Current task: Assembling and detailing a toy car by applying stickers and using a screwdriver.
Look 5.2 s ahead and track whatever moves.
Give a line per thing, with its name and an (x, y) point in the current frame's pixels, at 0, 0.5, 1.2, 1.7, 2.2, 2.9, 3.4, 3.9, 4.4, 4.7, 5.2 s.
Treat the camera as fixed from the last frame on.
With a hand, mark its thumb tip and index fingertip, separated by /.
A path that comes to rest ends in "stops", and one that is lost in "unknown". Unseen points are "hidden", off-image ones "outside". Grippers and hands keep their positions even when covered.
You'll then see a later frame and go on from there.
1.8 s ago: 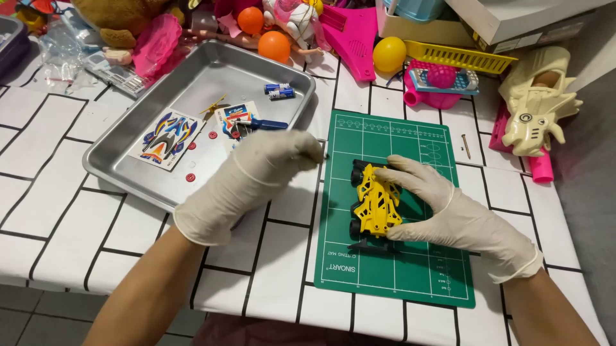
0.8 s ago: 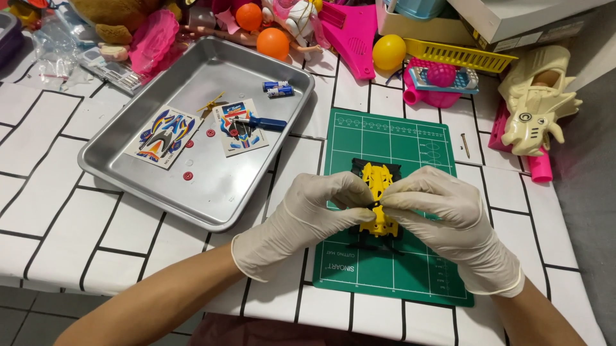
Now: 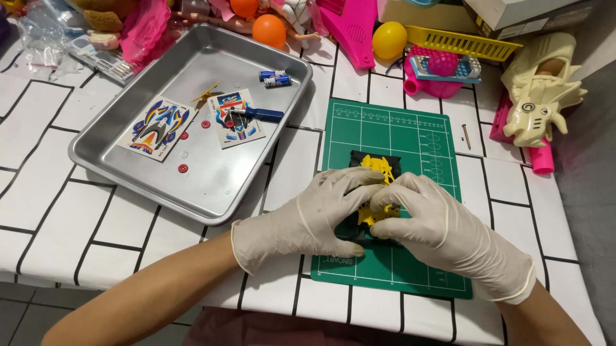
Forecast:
left hand: (361, 258)/(385, 191) (357, 246)/(387, 191) (365, 246)/(384, 188) (366, 244)/(385, 186) (367, 242)/(386, 188) (366, 244)/(385, 187) (366, 244)/(385, 187) (368, 243)/(385, 185) (368, 244)/(385, 183) (367, 245)/(388, 182) (373, 216)/(382, 181)
right hand: (386, 212)/(374, 229) (379, 225)/(374, 228) (383, 221)/(384, 233) (386, 218)/(377, 222) (379, 218)/(385, 225) (376, 216)/(386, 224) (376, 220)/(381, 224) (374, 221)/(375, 213) (381, 207)/(378, 213) (386, 205)/(382, 201) (399, 175)/(397, 166)

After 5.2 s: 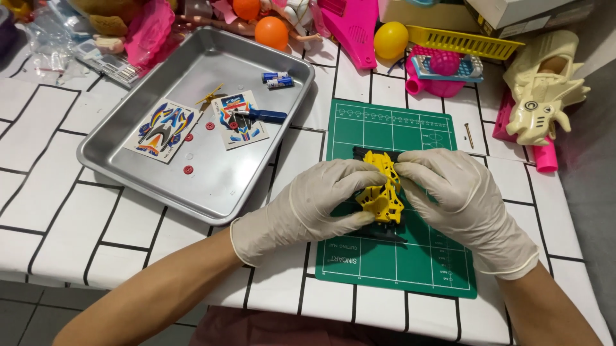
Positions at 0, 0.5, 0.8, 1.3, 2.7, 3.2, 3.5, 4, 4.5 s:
yellow spoiler piece: (210, 97) (211, 93) (211, 92) (261, 76) (389, 215) (387, 217) stops
left hand: (375, 214)/(384, 179) (215, 92)/(211, 78) (195, 102)/(199, 98) (240, 77)/(247, 71) (379, 209)/(363, 210) (377, 206)/(363, 209) (375, 204)/(370, 210) (375, 211)/(369, 213) (375, 212)/(371, 212)
right hand: (401, 174)/(399, 165) (401, 174)/(402, 168) (400, 177)/(400, 170) (402, 174)/(402, 168) (398, 229)/(396, 212) (399, 228)/(395, 212) (392, 233)/(396, 216) (388, 220)/(398, 221) (384, 217)/(398, 220)

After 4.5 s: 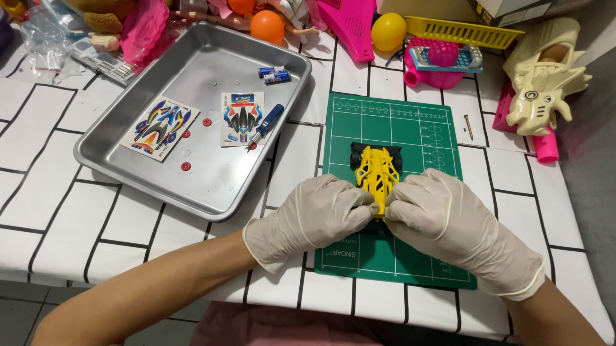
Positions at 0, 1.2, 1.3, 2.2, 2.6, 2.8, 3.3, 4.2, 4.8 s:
small red roller: (186, 166) (186, 166) (186, 166) (289, 149) (328, 143) (353, 139) (354, 140) (353, 141) hidden
left hand: (371, 207)/(367, 207) (380, 246)/(364, 195) (354, 173)/(327, 164) (190, 160)/(191, 152) (298, 122)/(305, 128) (337, 129)/(357, 121) (338, 132)/(354, 131) (344, 131)/(353, 139) (340, 128)/(354, 135)
right hand: (381, 212)/(394, 214) (383, 212)/(395, 208) (382, 214)/(392, 208) (396, 189)/(404, 184) (404, 180)/(409, 176) stops

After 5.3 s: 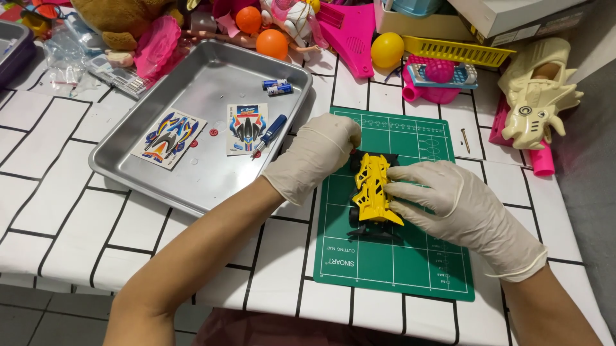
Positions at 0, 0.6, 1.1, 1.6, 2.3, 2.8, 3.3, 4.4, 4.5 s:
small red roller: (214, 133) (214, 133) hidden hidden hidden (346, 229) (351, 231) stops
left hand: (344, 141)/(356, 146) (318, 99)/(329, 96) (211, 137)/(218, 123) (208, 132)/(220, 125) (244, 127)/(253, 122) (340, 227)/(353, 213) (346, 231)/(351, 217) (346, 231)/(355, 228) (343, 230)/(354, 226)
right hand: (389, 205)/(387, 189) (397, 198)/(397, 185) stops

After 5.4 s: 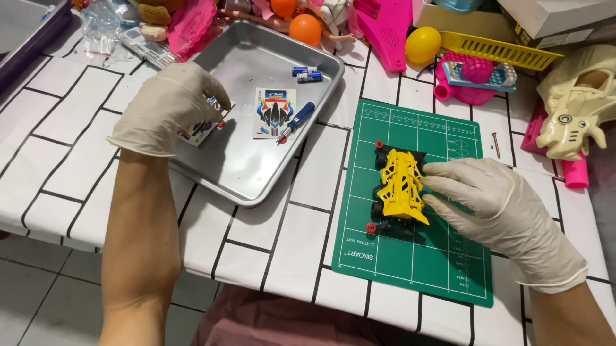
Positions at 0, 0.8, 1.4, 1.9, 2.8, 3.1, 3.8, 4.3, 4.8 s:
small red roller: (220, 124) hidden hidden (416, 203) (441, 151) (429, 152) stops
left hand: (215, 120)/(229, 108) (215, 126)/(226, 120) (385, 215)/(403, 208) (406, 210)/(411, 184) (405, 215)/(411, 180) (408, 219)/(405, 188) (405, 217)/(407, 191) (371, 146)/(354, 141) (273, 142)/(290, 143)
right hand: (427, 196)/(427, 183) (429, 195)/(429, 183) (430, 194)/(432, 182) (416, 209)/(428, 190) (440, 156)/(442, 145) (427, 156)/(430, 148) (424, 157)/(423, 154) (440, 156)/(442, 143) (449, 153)/(447, 143)

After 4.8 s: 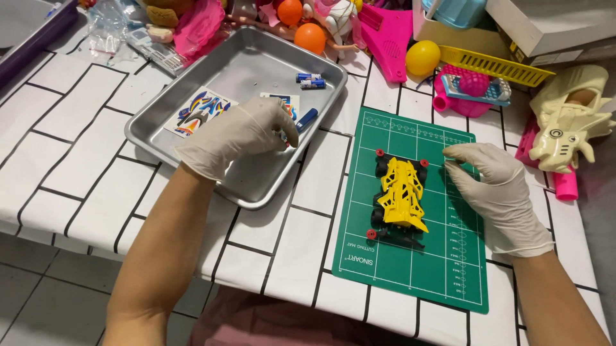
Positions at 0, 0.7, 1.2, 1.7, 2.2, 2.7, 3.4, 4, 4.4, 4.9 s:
small red roller: hidden hidden (346, 160) (393, 213) (450, 243) (427, 246) (422, 246) stops
left hand: (278, 146)/(294, 147) (283, 146)/(291, 141) (342, 159)/(351, 156) (389, 214)/(398, 197) (393, 233)/(410, 199) (383, 246)/(409, 210) (381, 246)/(411, 206) (381, 248)/(410, 208) (381, 247)/(411, 209) (379, 192)/(375, 174)
right hand: (448, 161)/(446, 152) (449, 163)/(446, 152) (435, 172)/(437, 168) (388, 214)/(399, 204) (452, 253)/(436, 226) (427, 257)/(441, 242) (427, 254)/(426, 237) (422, 258)/(431, 237) (428, 255)/(438, 241) (438, 229)/(445, 210)

